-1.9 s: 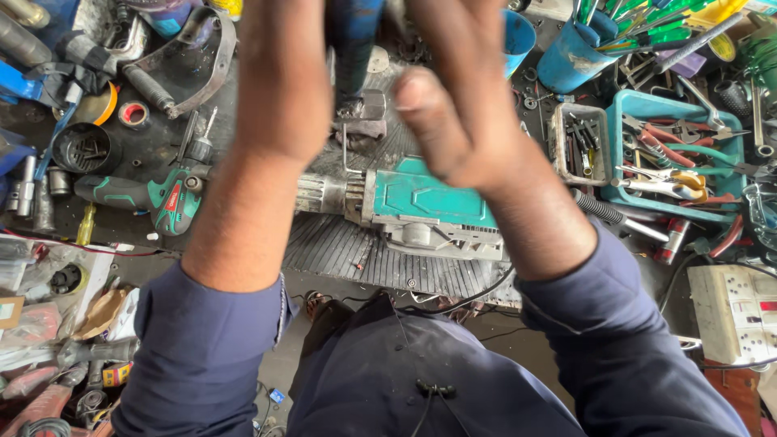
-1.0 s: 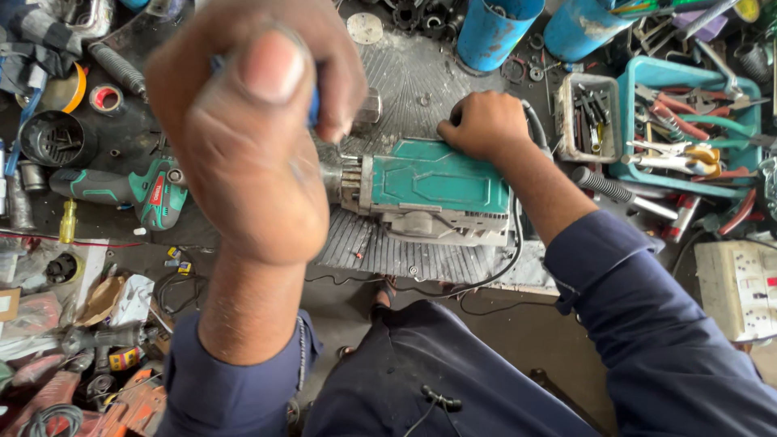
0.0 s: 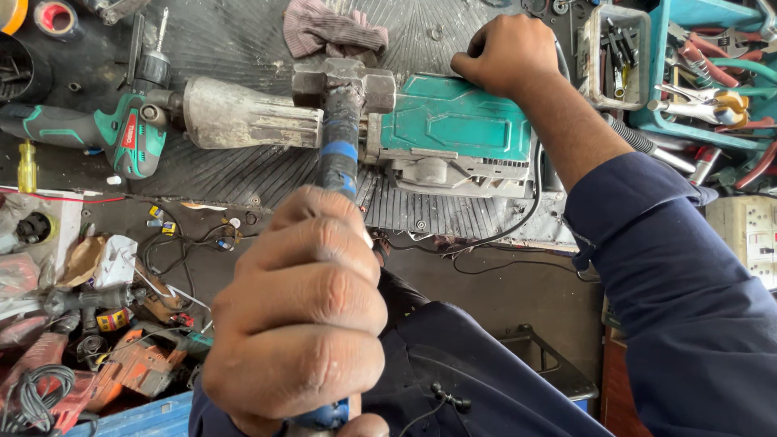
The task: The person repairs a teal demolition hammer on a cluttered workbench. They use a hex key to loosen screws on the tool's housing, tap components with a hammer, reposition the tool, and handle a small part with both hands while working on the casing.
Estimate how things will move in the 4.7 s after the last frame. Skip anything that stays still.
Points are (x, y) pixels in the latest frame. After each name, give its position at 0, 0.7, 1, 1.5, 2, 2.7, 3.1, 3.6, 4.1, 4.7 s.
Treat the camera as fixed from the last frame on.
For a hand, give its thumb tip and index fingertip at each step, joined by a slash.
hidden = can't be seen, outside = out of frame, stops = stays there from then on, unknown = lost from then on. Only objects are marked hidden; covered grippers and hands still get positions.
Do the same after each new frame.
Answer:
small sledgehammer with blue and black handle: (340, 146) (337, 207) (337, 218) (338, 224) (330, 221) (305, 201) (195, 114) (233, 20) (321, 17) (321, 17)
long silver hex key: (348, 97) (348, 97) (348, 97) (348, 97) hidden hidden hidden (287, 198) (367, 203) (310, 115)
left hand: (387, 436)/(359, 352) outside/(338, 419) outside/(333, 416) outside/(333, 419) outside/(312, 432) (262, 416)/(240, 374) (12, 219)/outside outside (357, 84)/(378, 70) (334, 137)/(321, 131)
right hand: (462, 63)/(479, 58) (463, 62)/(481, 51) (465, 62)/(482, 52) (464, 63)/(483, 55) (459, 66)/(477, 54) (429, 64)/(431, 47) (338, 126)/(332, 100) (266, 189)/(238, 159) (344, 190)/(355, 173) (444, 104)/(451, 82)

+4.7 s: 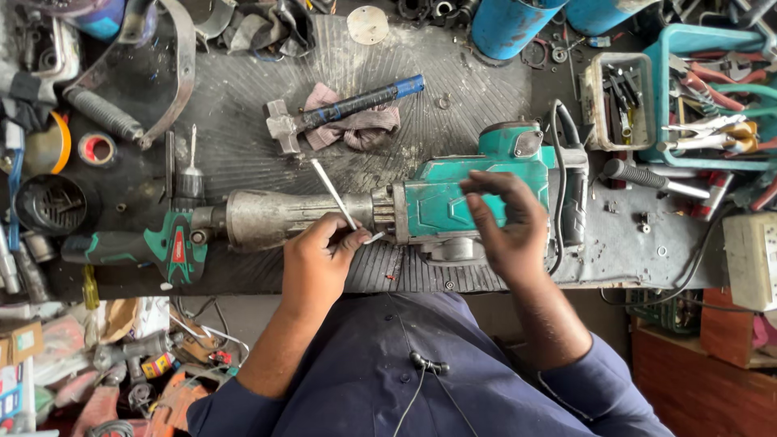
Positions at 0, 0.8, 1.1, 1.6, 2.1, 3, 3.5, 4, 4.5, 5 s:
long silver hex key: (338, 200) (318, 133) (261, 122) (254, 158) stops
teal demolition hammer: (415, 211) (408, 209) (411, 210) (423, 246) (419, 242) (430, 260) (423, 230) (423, 216) (414, 240) (414, 240)
small blue glue tube: hidden hidden hidden hidden hidden hidden hidden hidden (142, 259) (141, 315)
left hand: (368, 233)/(354, 227) (296, 164)/(286, 152) (349, 233)/(326, 190) (312, 265)/(311, 209) (319, 271)/(312, 226) (300, 256)/(311, 228) (291, 267)/(294, 244) (184, 303)/(156, 294) (157, 269)/(129, 261) (144, 329)/(126, 332)
right hand: (469, 197)/(473, 177) (584, 121)/(571, 134) (574, 125)/(570, 151) (642, 212)/(628, 199) (762, 262)/(667, 232) (576, 262)/(584, 253) (557, 220)/(582, 205) (554, 218)/(580, 204) (591, 255)/(638, 255) (292, 382)/(284, 353)

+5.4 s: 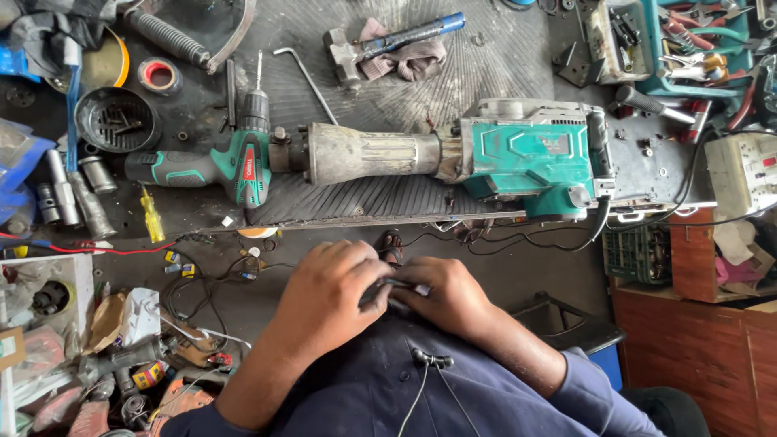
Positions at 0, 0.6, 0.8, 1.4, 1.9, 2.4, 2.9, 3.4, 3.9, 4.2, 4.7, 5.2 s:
small blue glue tube: (395, 282) (442, 246) (458, 226) (483, 212) (524, 186) (525, 174) (522, 174) (523, 173) (526, 171) (530, 171) stops
left hand: (387, 293)/(383, 266) (420, 266)/(430, 231) (440, 249)/(448, 212) (473, 240)/(476, 211) (477, 221)/(459, 166) (477, 226)/(473, 167) (463, 228)/(471, 171) (511, 212)/(479, 164) (503, 204)/(483, 159) (513, 209)/(481, 162) (505, 215)/(479, 172) (510, 215)/(481, 170)
right hand: (395, 295)/(390, 277) (445, 251)/(439, 250) (461, 232)/(454, 227) (491, 217)/(485, 210) (525, 186)/(526, 183) (525, 175)/(523, 169) (523, 176)/(523, 171) (523, 175)/(525, 173) (525, 172)/(526, 170) (528, 172)/(527, 170) stops

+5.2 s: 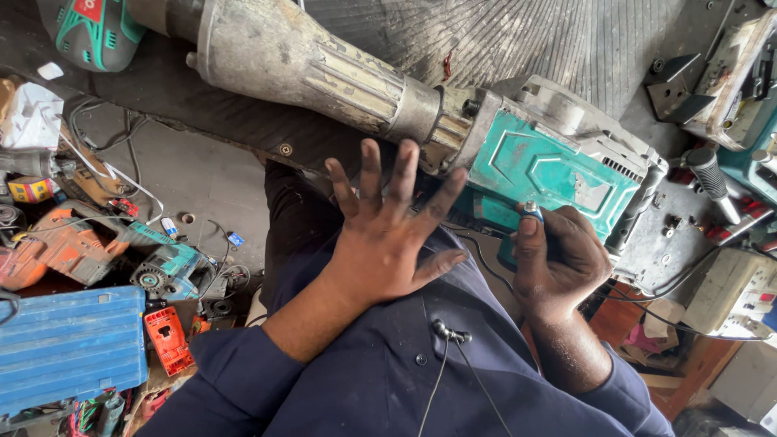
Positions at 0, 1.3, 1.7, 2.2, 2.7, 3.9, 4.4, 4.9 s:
teal demolition hammer: (486, 142) (486, 142) (486, 142) (486, 142) (443, 136) (484, 94) (524, 71) (524, 71)
small blue glue tube: (532, 212) (552, 228) (552, 237) (549, 258) (396, 231) (411, 198) (389, 224) (373, 221)
left hand: (468, 254)/(464, 179) (497, 237)/(485, 152) (508, 195)/(513, 112) (579, 295)/(610, 220) (417, 224)/(434, 201) (393, 199)/(394, 190) (372, 226)/(370, 219) (373, 222)/(369, 223)
right hand: (528, 211)/(526, 205) (553, 235)/(538, 221) (559, 247)/(537, 231) (559, 262)/(556, 244) (570, 284)/(590, 233) outside (387, 248)/(402, 198) (367, 222)/(368, 210)

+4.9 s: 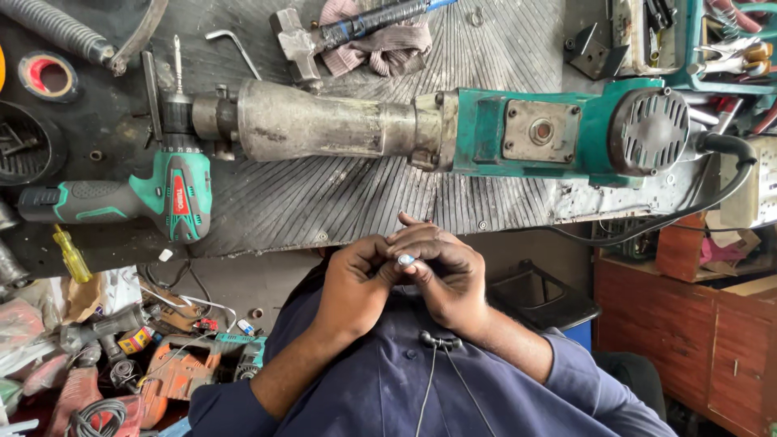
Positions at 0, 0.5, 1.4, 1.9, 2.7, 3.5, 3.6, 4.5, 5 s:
teal demolition hammer: (458, 131) (458, 131) (458, 131) (458, 131) (458, 131) (493, 127) (498, 130) (463, 127) (477, 124)
small blue glue tube: (406, 260) (424, 245) (453, 230) (534, 213) (741, 112) hidden hidden (671, 75) (664, 75)
left hand: (406, 259)/(404, 261) (378, 248)/(413, 236) (367, 244)/(421, 225) (433, 246)/(441, 196) (476, 260)/(426, 177) (515, 246)/(445, 176) (517, 245)/(445, 174) (529, 227)/(435, 181) (517, 189)/(490, 92)
right hand: (401, 263)/(399, 255) (425, 254)/(422, 248) (460, 237)/(458, 233) (527, 221)/(529, 198) (712, 113)/(716, 112) (733, 95)/(713, 98) (731, 93)/(713, 97) (655, 86)/(657, 78) (647, 82)/(670, 67)

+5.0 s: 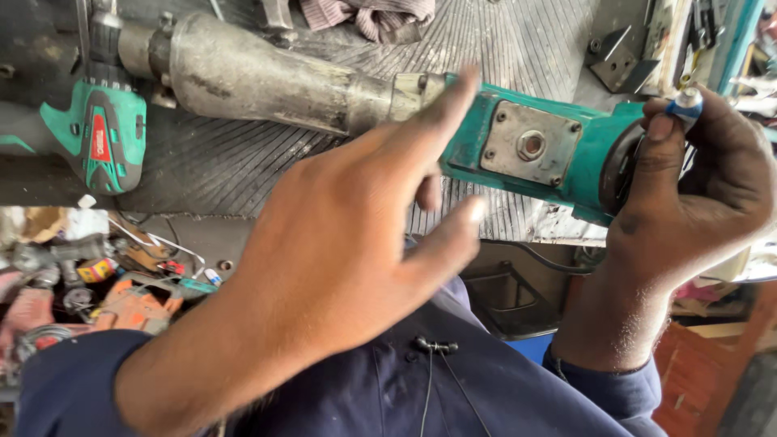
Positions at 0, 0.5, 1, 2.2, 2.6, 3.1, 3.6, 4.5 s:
teal demolition hammer: (455, 121) (453, 117) (474, 86) (483, 70) (486, 70) (486, 70) (486, 74) (459, 70)
small blue glue tube: (685, 107) (740, 80) outside outside outside outside outside outside
left hand: (467, 219)/(457, 88) (409, 236)/(419, 188) (464, 186)/(468, 153) (502, 181)/(463, 102) (473, 194)/(461, 125) (429, 202)/(457, 124) (437, 194)/(446, 83) (480, 170)/(500, 128)
right hand: (663, 111)/(694, 98) (709, 95)/(733, 75) outside outside outside outside outside outside

